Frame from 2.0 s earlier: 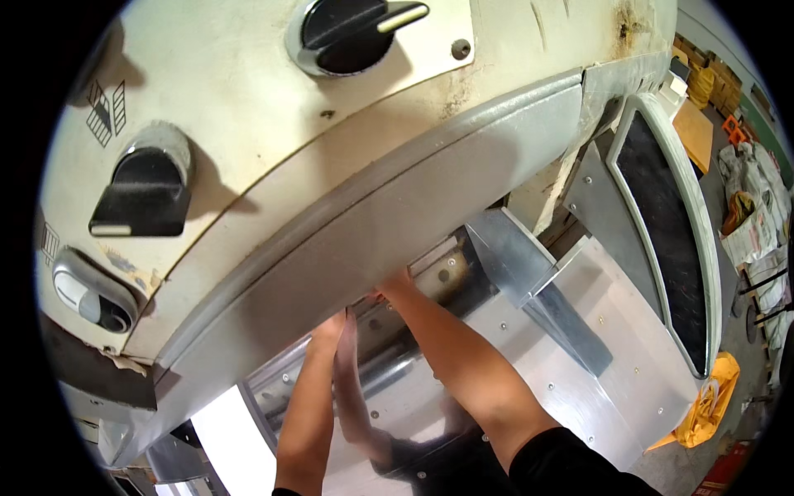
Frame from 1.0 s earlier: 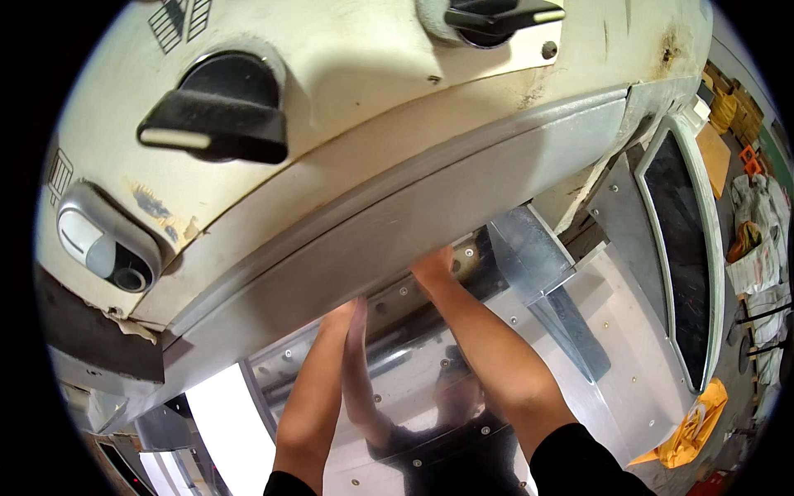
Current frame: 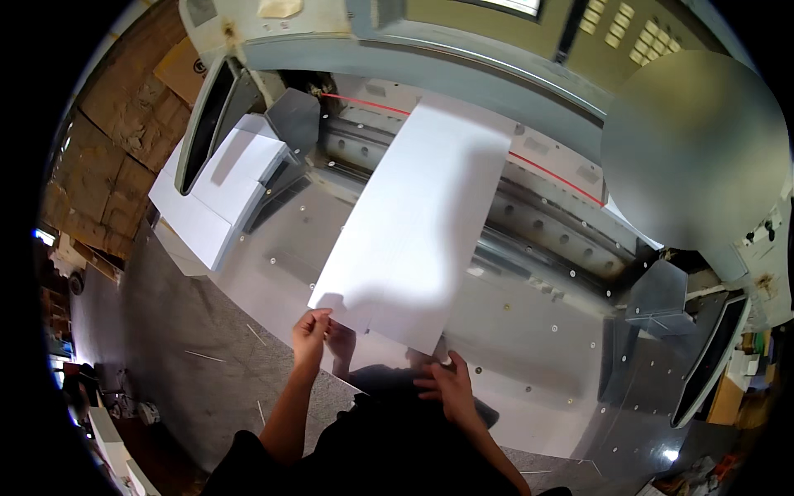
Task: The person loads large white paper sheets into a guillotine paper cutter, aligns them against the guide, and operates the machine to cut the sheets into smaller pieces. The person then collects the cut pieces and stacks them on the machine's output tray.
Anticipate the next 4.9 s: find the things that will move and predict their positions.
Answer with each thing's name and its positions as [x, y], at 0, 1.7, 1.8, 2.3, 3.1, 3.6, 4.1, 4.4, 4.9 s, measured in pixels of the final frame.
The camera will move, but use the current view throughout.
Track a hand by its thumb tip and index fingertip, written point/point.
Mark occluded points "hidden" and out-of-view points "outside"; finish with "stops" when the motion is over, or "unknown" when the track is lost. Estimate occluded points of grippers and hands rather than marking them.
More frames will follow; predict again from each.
narrow white paper stack: [444, 236] [584, 214] [585, 214] [601, 214] hidden hidden [596, 190] stops
narrow white paper stack: [381, 211] [401, 185] [401, 185] [401, 185] [401, 185] [401, 185] [401, 185] [396, 209] [454, 208]
left hand: [325, 316]/[331, 313] [545, 197]/[542, 186] [548, 192]/[545, 184] [557, 227]/[554, 226] [557, 175]/[555, 178] [557, 178]/[554, 179] [325, 211]/[329, 209] [356, 237]/[364, 229] [419, 212]/[424, 201]
right hand: [439, 365]/[445, 357] [580, 254]/[579, 257] [586, 248]/[585, 252] [575, 236]/[559, 239] [595, 183]/[582, 183] [575, 208]/[562, 213] [468, 367]/[471, 363] [371, 340]/[385, 332] [435, 303]/[440, 303]

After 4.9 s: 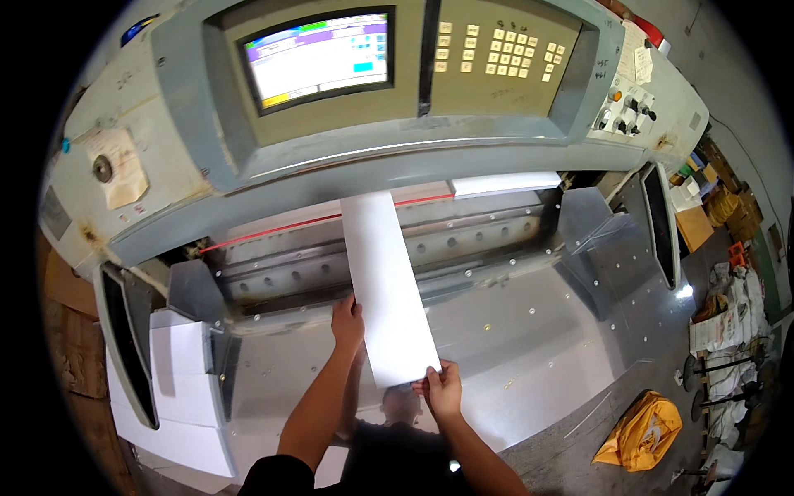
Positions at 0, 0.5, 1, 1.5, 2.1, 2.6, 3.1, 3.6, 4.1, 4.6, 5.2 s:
narrow white paper stack: [387, 285] [440, 233] [441, 229] [443, 216] [438, 203] [433, 191] stops
wide bundle of white paper stacks: [171, 391] [171, 391] [171, 391] [171, 391] [171, 391] [171, 391] [171, 391] [162, 399] [165, 411] [193, 425] [317, 426]
left hand: [359, 307]/[355, 295] [403, 214]/[400, 211] [400, 197]/[394, 198] [413, 226]/[412, 227] [407, 201]/[409, 203] [367, 303]/[372, 300] [230, 488]/[228, 484] [237, 470]/[231, 471] [231, 491]/[220, 491] outside [459, 462]/[435, 474]
right hand: [430, 368]/[434, 364] [467, 264]/[473, 267] [464, 233]/[468, 241] [436, 225]/[427, 234] [430, 187]/[424, 194] [465, 343]/[462, 342] [272, 346]/[273, 340] [236, 314]/[237, 310] [211, 353]/[210, 344] [244, 348]/[238, 341] [391, 307]/[382, 300]

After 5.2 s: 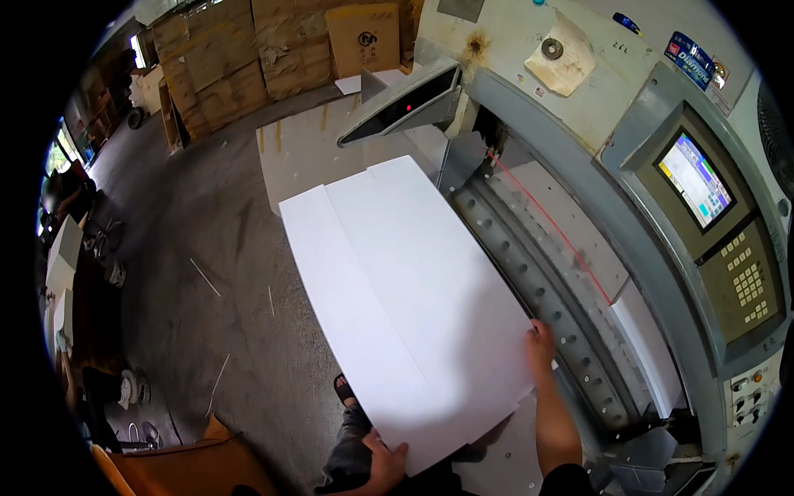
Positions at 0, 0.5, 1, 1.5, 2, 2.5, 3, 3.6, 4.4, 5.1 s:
wide bundle of white paper stacks: [407, 304] [469, 343] [495, 317] [510, 279] [535, 279] [539, 281] [548, 280] hidden hidden hidden
left hand: [404, 446]/[378, 428] [440, 482]/[420, 463] [384, 393]/[381, 370] [412, 261]/[421, 246] [471, 232]/[482, 222] [474, 227]/[487, 212] [471, 250]/[492, 236] [517, 212]/[526, 203] [525, 210]/[530, 201] [526, 221]/[528, 213]
right hand: [531, 332]/[533, 322] [576, 390]/[579, 382] [545, 414]/[550, 407] [524, 368]/[539, 372] [561, 347]/[573, 350] [572, 356]/[582, 361] [550, 342]/[539, 341] [589, 288]/[580, 288] [579, 257]/[570, 256] [572, 241]/[565, 241]

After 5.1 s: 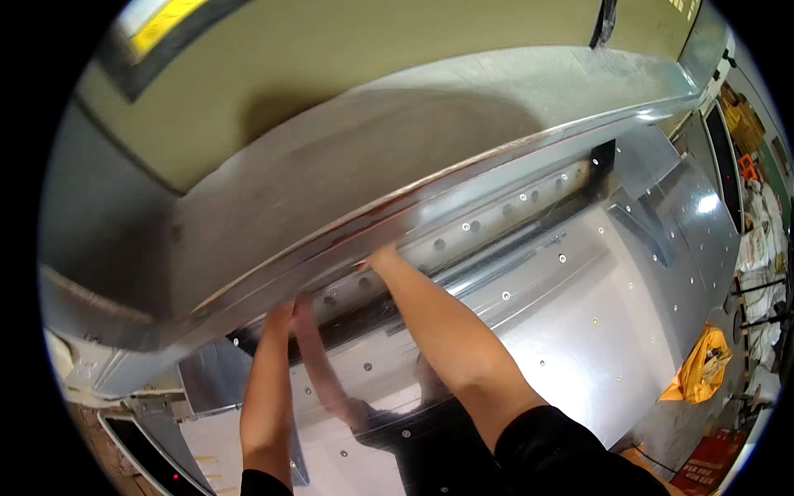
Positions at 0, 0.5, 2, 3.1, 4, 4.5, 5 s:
wide bundle of white paper stacks: hidden hidden hidden hidden [313, 284] [445, 241] [445, 241]
left hand: [300, 275]/[289, 266] [321, 240]/[308, 228] [273, 256]/[270, 240] [341, 219]/[356, 219] [362, 219]/[364, 229] [344, 234]/[355, 237] [247, 236]/[246, 235]
right hand: [343, 217]/[340, 228] [478, 380]/[476, 373] [429, 250]/[425, 240] [467, 194]/[453, 197] [586, 406]/[600, 401] stops

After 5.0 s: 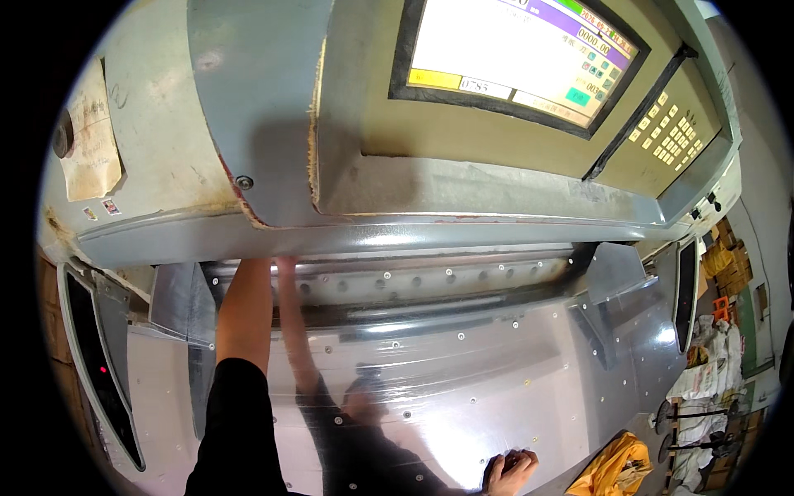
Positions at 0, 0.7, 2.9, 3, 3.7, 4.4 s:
left hand: [262, 198]/[260, 197] [222, 465]/[213, 460] [300, 487]/[285, 492] [299, 489]/[282, 491] [302, 492]/outside [354, 480]/[334, 484]
right hand: [502, 457]/[516, 453] [560, 441]/[559, 442] [579, 425]/[563, 437] [579, 425]/[562, 437] [579, 428]/[563, 437] [591, 314]/[603, 298]

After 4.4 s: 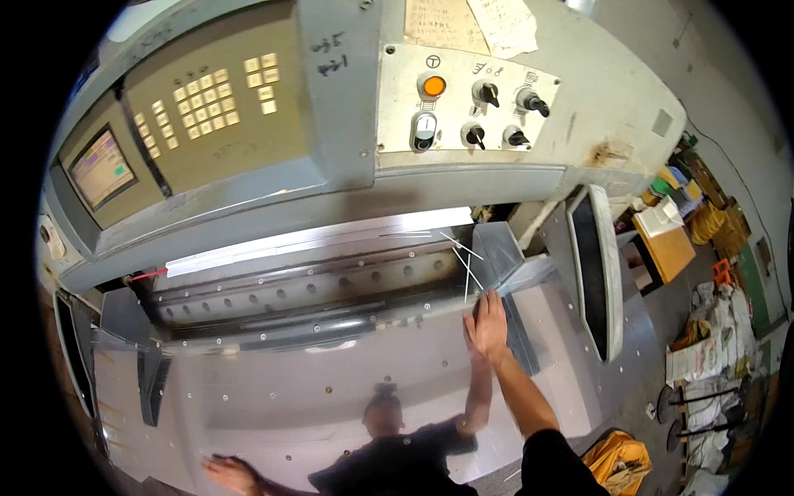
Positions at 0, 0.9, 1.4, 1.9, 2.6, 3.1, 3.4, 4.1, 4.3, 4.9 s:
bunch of white paper trimmings: [462, 248] [446, 252] [446, 259] [458, 272] [478, 317] [478, 316] [475, 318] [477, 318] [474, 317] [390, 319]
bunch of white paper trimmings: [409, 233] [409, 233] [409, 233] [409, 233] [417, 245] [419, 250] [422, 264] [403, 263] [384, 287] hidden
left hand: [227, 460]/[209, 457] [292, 434]/[272, 419] [292, 437]/[272, 421] [402, 291]/[405, 281] [443, 249]/[439, 241] [412, 237]/[404, 228] [414, 241]/[407, 232] [443, 268]/[436, 250] [432, 295]/[430, 276] [300, 345]/[297, 334]
right hand: [467, 316]/[487, 295] [443, 238]/[447, 226] [435, 240]/[439, 236] [452, 286]/[461, 265] [468, 328]/[479, 313] [469, 326]/[481, 312] [469, 326]/[481, 312] [470, 326]/[482, 312] [472, 323]/[484, 311] [398, 320]/[404, 315]

